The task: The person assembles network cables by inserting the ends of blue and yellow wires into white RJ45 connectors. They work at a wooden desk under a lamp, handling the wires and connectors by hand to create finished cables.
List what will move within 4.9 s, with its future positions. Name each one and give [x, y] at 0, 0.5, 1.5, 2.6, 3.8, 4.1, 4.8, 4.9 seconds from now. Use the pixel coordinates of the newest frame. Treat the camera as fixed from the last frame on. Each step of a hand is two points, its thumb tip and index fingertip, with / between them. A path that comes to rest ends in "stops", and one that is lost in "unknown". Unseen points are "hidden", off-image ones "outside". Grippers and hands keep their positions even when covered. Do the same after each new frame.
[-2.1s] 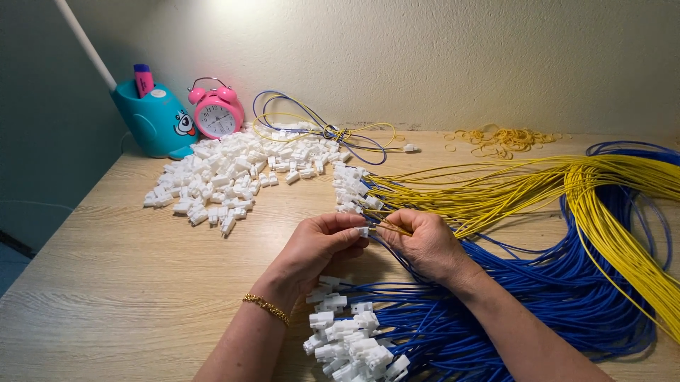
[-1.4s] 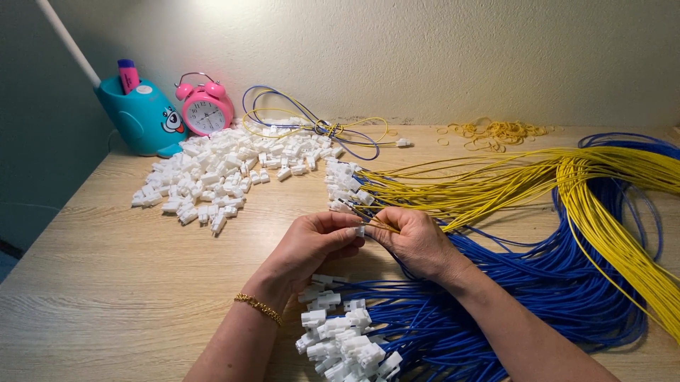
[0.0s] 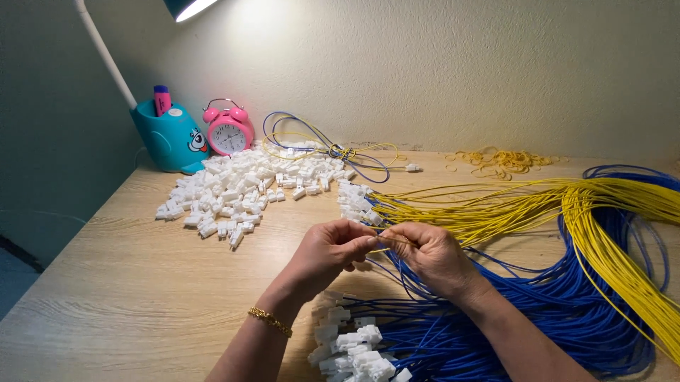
small bunch of yellow wires: [391, 240] [388, 259] [390, 249] [402, 235] [403, 245] stops
white connector with blue wire: [334, 296] [346, 298] [359, 244] [360, 236] [368, 240] stops
left hand: [377, 242]/[374, 237] [341, 299]/[341, 286] [364, 247]/[365, 244] [355, 219]/[365, 239] [366, 219]/[369, 242] stops
right hand: [381, 237]/[377, 237] [375, 264]/[378, 273] [380, 257]/[389, 273] [390, 241]/[389, 243] [389, 248]/[393, 249] [385, 252]/[390, 251] stops

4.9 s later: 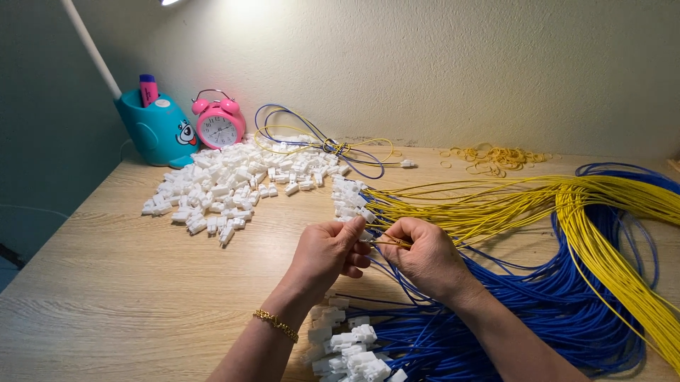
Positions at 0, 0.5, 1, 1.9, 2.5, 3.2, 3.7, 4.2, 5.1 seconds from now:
white connector with blue wire: [364, 236] [367, 233] [366, 230] [367, 235] [368, 238] [362, 258] [359, 256] [351, 252] hidden
white connector with blue wire: hidden hidden hidden hidden hidden hidden hidden [329, 291] [352, 243]
left hand: [365, 215]/[368, 237] [366, 218]/[372, 233] [360, 222]/[367, 226] [359, 227]/[362, 226] [365, 231]/[364, 228] [374, 232]/[376, 223] [368, 235]/[368, 231] [326, 300]/[329, 283] [349, 240]/[354, 238]
right hand: [380, 245]/[383, 244] [381, 244]/[388, 244] [385, 235]/[384, 239] [383, 239]/[383, 241] [376, 238]/[380, 247] [375, 242]/[379, 260] [380, 238]/[379, 240] [376, 251]/[382, 268] [381, 247]/[378, 254]

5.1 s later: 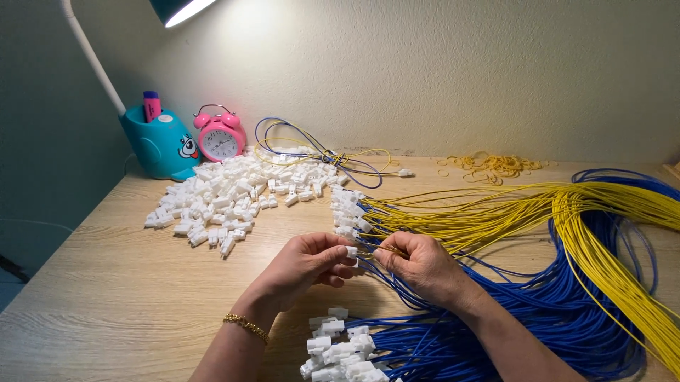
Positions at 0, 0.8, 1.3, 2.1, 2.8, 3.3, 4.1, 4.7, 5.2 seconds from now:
white connector with blue wire: [352, 253] [359, 253] [357, 247] [361, 247] [365, 252] [366, 253] [351, 265] stops
left hand: [348, 250]/[353, 247] [359, 252]/[361, 250] [357, 244]/[360, 242] [356, 246]/[363, 241] [361, 248]/[367, 245] [366, 252]/[372, 250] [348, 235]/[345, 216] [376, 250]/[385, 241] [361, 238]/[365, 234]
right hand: [380, 256]/[378, 263] [380, 256]/[381, 259] [380, 251]/[384, 259] [382, 256]/[382, 257] [383, 261]/[382, 260] [377, 255]/[378, 258] [380, 242]/[371, 246] [377, 257]/[377, 272] [382, 240]/[380, 243]

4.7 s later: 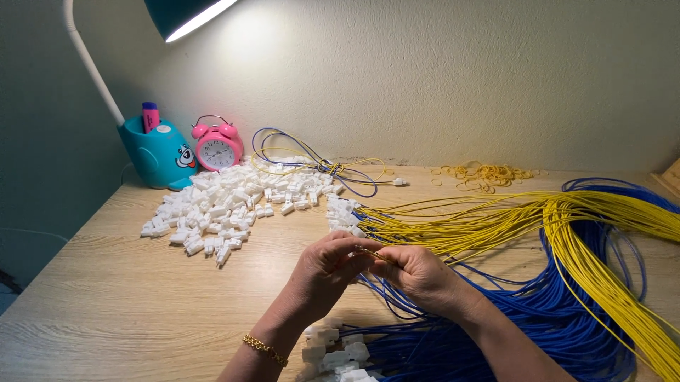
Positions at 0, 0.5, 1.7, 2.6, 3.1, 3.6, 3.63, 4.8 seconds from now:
left hand: [371, 259]/[380, 249] [355, 247]/[360, 243] [344, 258]/[348, 252] [347, 252]/[347, 237] [352, 256]/[351, 238] [355, 258]/[354, 247] [356, 259]/[355, 248] [344, 247]/[349, 233]
right hand: [372, 266]/[372, 281] [377, 248]/[374, 251] [377, 245]/[374, 257] [380, 254]/[379, 259] [378, 258]/[379, 258] [374, 265]/[375, 263] [375, 264]/[376, 263] [370, 254]/[378, 253]

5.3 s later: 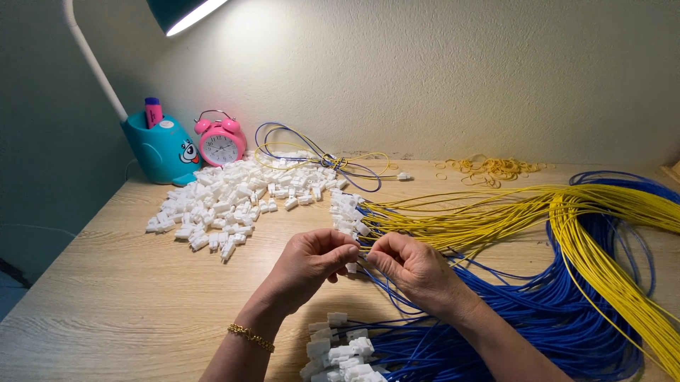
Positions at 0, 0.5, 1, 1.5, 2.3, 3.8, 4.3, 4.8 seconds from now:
small bunch of yellow wires: [365, 250] [366, 258] [368, 259] [367, 259] [374, 254] [385, 277] [379, 265] [370, 251]
white connector with blue wire: [337, 318] [339, 318] [341, 317] [343, 310] [358, 257] [328, 277] [334, 261] [350, 249]
left hand: [357, 250]/[357, 252] [342, 316]/[342, 302] [340, 324]/[344, 314] [341, 314]/[347, 310] [359, 260]/[359, 250] [326, 236]/[326, 239] [341, 262]/[350, 258] [346, 241]/[358, 243]
right hand: [371, 256]/[372, 264] [376, 261]/[374, 266] [376, 263]/[374, 266] [375, 262]/[373, 265] [382, 254]/[381, 256] [386, 288]/[395, 291] [385, 271]/[388, 276] [378, 253]/[379, 262]

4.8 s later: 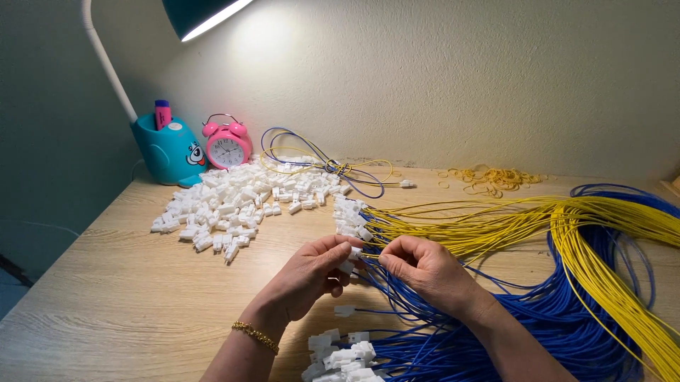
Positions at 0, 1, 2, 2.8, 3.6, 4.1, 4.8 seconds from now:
small bunch of yellow wires: [374, 256] [378, 254] [379, 258] [370, 257] [362, 258] [363, 258] [395, 209]
white connector with blue wire: [354, 254] [360, 252] [365, 258] [358, 255] [354, 261] [355, 259] [379, 208]
left hand: [351, 245]/[362, 248] [356, 240]/[366, 250] [364, 248]/[369, 256] [358, 248]/[364, 254] [355, 257]/[357, 264] [357, 254]/[358, 261] [355, 272]/[356, 277]
right hand: [382, 259]/[382, 267] [386, 258]/[390, 266] [385, 260]/[391, 269] [376, 259]/[376, 264] [363, 259]/[369, 267] [364, 258]/[368, 265] [392, 209]/[397, 217]

